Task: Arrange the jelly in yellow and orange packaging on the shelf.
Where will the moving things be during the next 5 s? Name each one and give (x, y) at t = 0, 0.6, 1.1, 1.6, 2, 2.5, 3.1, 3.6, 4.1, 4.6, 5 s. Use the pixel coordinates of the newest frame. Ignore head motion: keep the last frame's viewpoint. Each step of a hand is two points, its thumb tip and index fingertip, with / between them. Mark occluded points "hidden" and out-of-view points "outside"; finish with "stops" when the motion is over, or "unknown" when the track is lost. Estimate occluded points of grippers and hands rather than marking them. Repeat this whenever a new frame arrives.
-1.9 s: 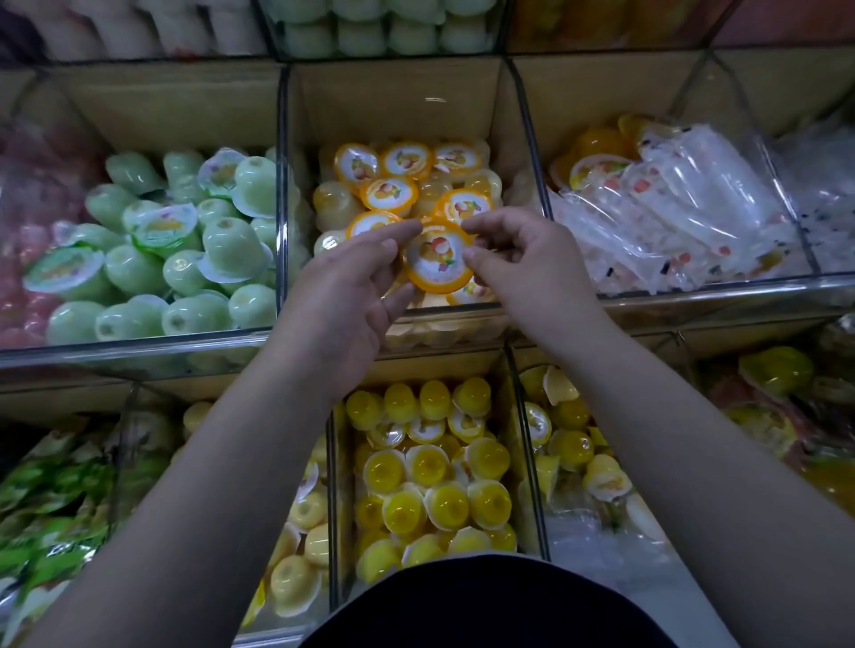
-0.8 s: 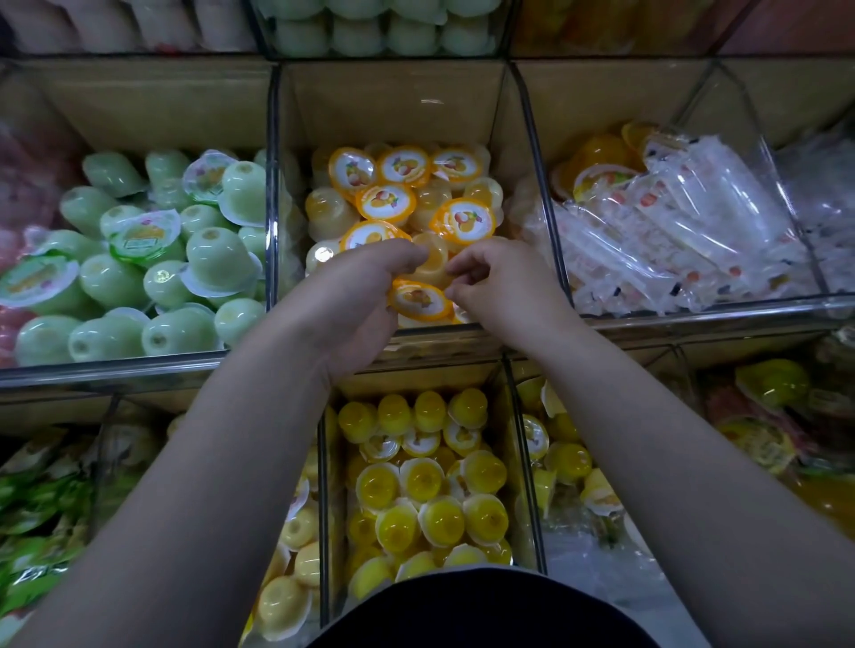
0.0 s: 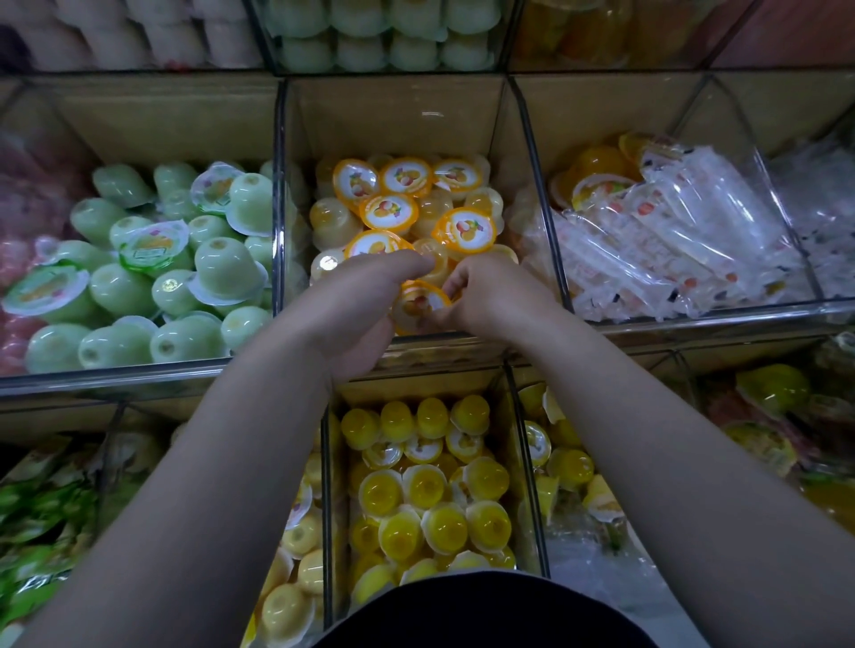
orange-lidded jelly cup: hidden hidden hidden (668, 539) (668, 539) (668, 539) (659, 528) (651, 520) (675, 480) (661, 462) (628, 462)
left hand: (437, 259)/(433, 262) (389, 223)/(425, 216) (496, 280)/(540, 256) (632, 360)/(675, 345) (664, 388)/(688, 376) (643, 421)/(668, 422) (622, 457)/(661, 473) (610, 451)/(628, 466) (640, 447)/(650, 446) (629, 460)/(641, 434) (590, 455)/(596, 421)
right hand: (415, 318)/(442, 315) (582, 208)/(497, 227) (695, 295)/(575, 283) (822, 397)/(698, 375) (804, 420)/(707, 409) (734, 436)/(680, 440) (647, 531)/(635, 506) (636, 529)/(627, 496) (663, 454)/(660, 461) (650, 431)/(661, 439) (625, 418)/(629, 429)

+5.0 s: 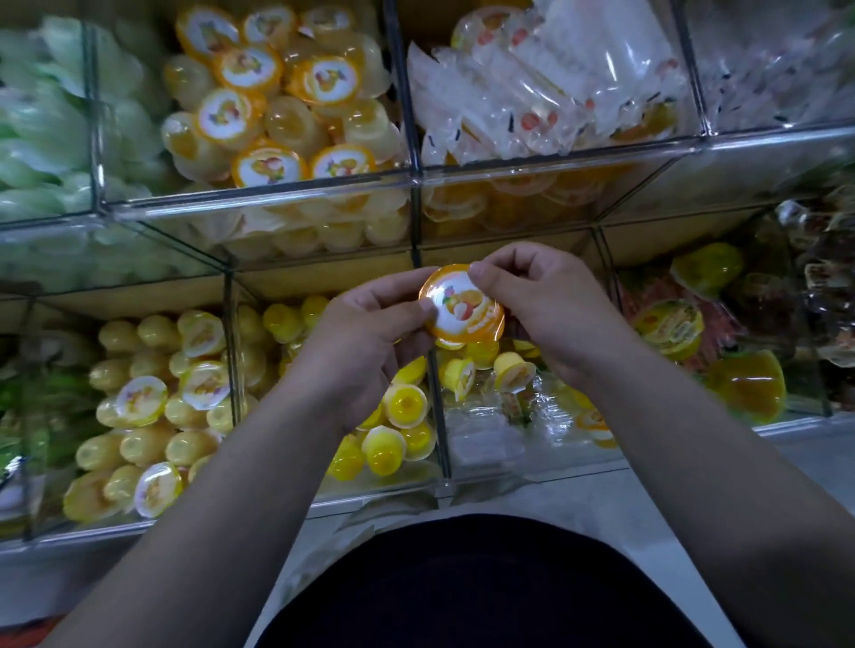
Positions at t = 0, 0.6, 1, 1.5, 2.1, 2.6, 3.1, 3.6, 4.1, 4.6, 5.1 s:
orange-lidded jelly cup: (461, 306) (333, 206) (242, 151) (181, 152) (197, 172) stops
left hand: (431, 305)/(443, 274) (295, 208)/(304, 167) (184, 141)/(203, 104) (131, 123)/(159, 108) (142, 98)/(179, 107) (139, 94)/(173, 77) (153, 122)/(200, 96) (323, 202)/(373, 175) (463, 258)/(489, 244) (528, 281)/(536, 275) (539, 300)/(549, 305)
right hand: (466, 266)/(469, 276) (360, 180)/(352, 176) (270, 124)/(255, 110) (195, 118)/(191, 106) (207, 150)/(226, 153) (198, 59)/(198, 98) (309, 91)/(261, 96) (447, 203)/(408, 205) (554, 271)/(523, 270) (604, 283)/(576, 286) (584, 276)/(558, 308)

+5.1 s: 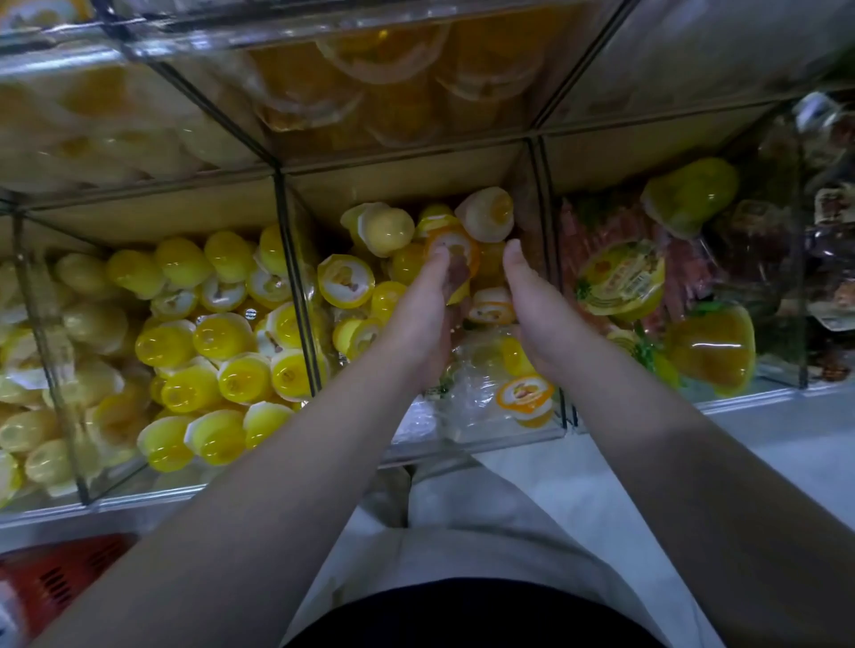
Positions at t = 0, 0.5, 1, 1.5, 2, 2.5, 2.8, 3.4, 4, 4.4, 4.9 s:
orange-lidded jelly cup: (490, 307) (473, 330) (412, 327) (188, 315) outside outside outside outside stops
left hand: (446, 247)/(469, 251) (447, 257)/(472, 266) (389, 274)/(416, 267) (183, 233)/(222, 255) outside outside outside outside outside outside (150, 112)/(232, 49)
right hand: (500, 214)/(489, 251) (458, 308)/(450, 308) (433, 264)/(400, 295) (238, 240)/(227, 281) outside outside outside outside unknown

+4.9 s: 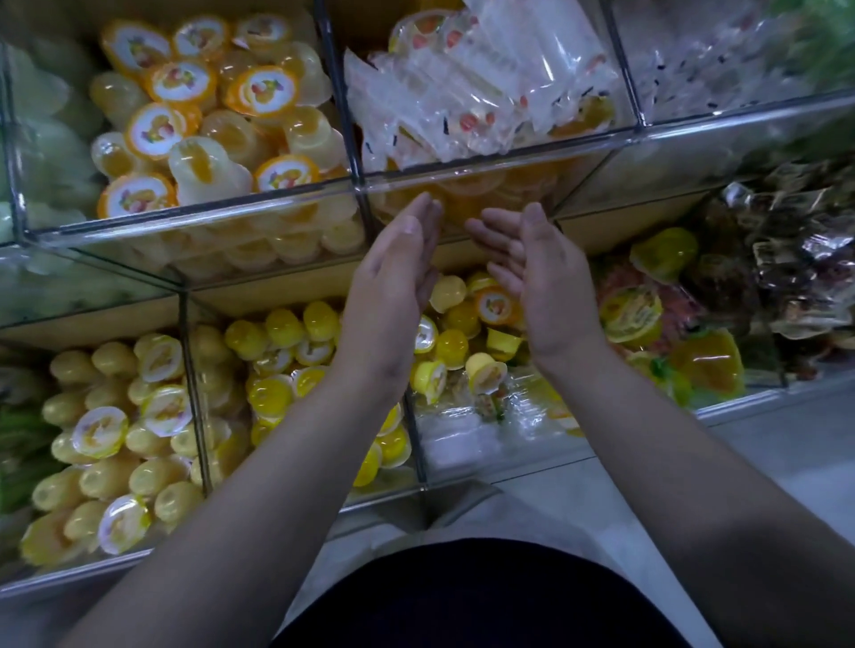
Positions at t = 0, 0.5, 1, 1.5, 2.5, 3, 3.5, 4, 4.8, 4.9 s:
white and orange jelly cup: (520, 275) (520, 275) (520, 275) (513, 277) (478, 307) (432, 294) (346, 254) (244, 168) (267, 151) (266, 151)
left hand: (411, 219)/(433, 187) (467, 231)/(470, 223) (496, 243)/(502, 245) (497, 255)/(506, 266) (459, 297)/(464, 281) (410, 293)/(417, 272) (335, 273)/(333, 225) (235, 189)/(223, 122) (257, 165)/(254, 115) (254, 162)/(252, 116)
right hand: (530, 206)/(481, 212) (567, 224)/(537, 233) (542, 241)/(535, 245) (532, 240)/(521, 253) (475, 288)/(474, 287) (442, 273)/(430, 268) (359, 271)/(357, 226) (274, 188)/(257, 129) (289, 162)/(270, 113) (284, 165)/(272, 117)

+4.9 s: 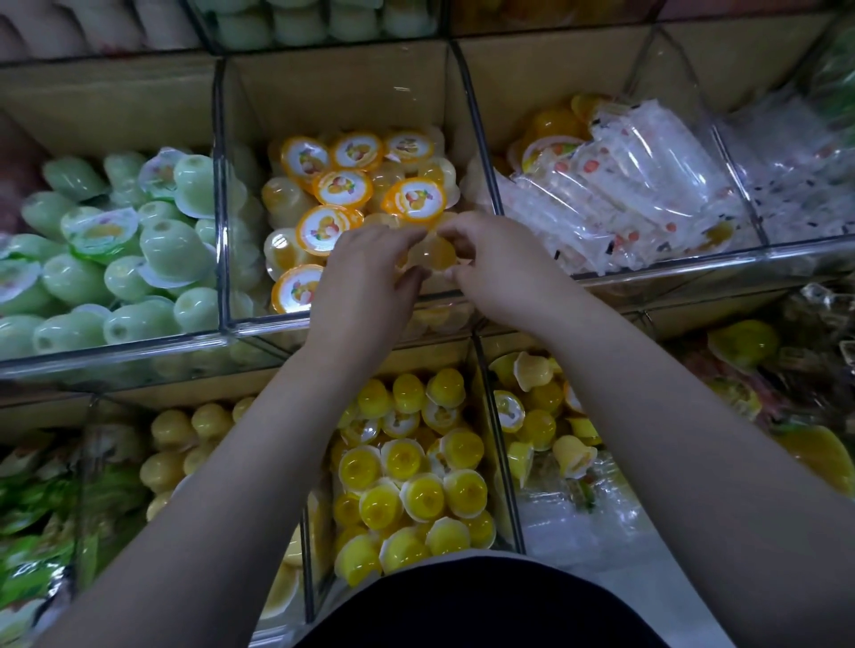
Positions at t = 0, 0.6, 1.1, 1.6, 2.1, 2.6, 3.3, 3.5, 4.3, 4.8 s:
white and orange jelly cup: (432, 255) (449, 259) stops
white and orange jelly cup: (600, 355) (600, 355) (600, 355) (600, 355) (600, 355) (600, 355) hidden hidden (623, 353) (606, 350)
left hand: (419, 264)/(419, 225) (455, 257)/(462, 211) (542, 323)/(556, 284) (611, 342)/(627, 317) (610, 315)/(629, 317) (589, 310)/(574, 322) (583, 318)/(591, 330) (590, 330)/(598, 340) (613, 357)/(622, 353) (599, 358)/(601, 332)
right hand: (442, 266)/(431, 224) (514, 231)/(483, 222) (646, 307)/(590, 294) (688, 338)/(639, 328) (683, 319)/(647, 349) (632, 300)/(603, 321) (581, 323)/(587, 345) (590, 349)/(588, 344) (623, 364)/(616, 348) (603, 377)/(610, 331)

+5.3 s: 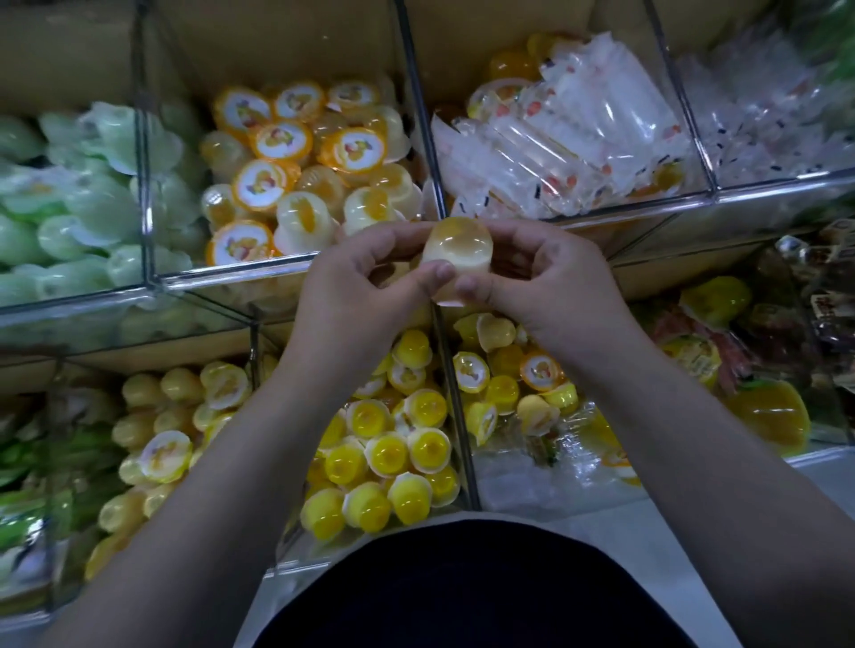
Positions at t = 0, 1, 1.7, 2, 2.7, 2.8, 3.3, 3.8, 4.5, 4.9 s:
white and orange jelly cup: (458, 254) (206, 219) hidden hidden (238, 233) (238, 233) (238, 233) hidden hidden hidden
orange-lidded jelly cup: (619, 462) hidden hidden hidden hidden hidden hidden hidden hidden (598, 453)
left hand: (451, 262)/(449, 222) (196, 238)/(178, 185) (181, 212)/(191, 161) (182, 215)/(202, 157) (413, 312)/(421, 264) (444, 319)/(450, 275) (542, 354)/(540, 316) (587, 384)/(583, 367) (600, 451)/(611, 443) (584, 441)/(599, 435)
right hand: (450, 288)/(458, 233) (200, 244)/(207, 174) (202, 185)/(215, 163) (254, 188)/(257, 167) (474, 305)/(450, 282) (505, 313)/(480, 289) (583, 356)/(554, 337) (609, 396)/(593, 382) (624, 452)/(607, 438) (602, 423)/(616, 434)

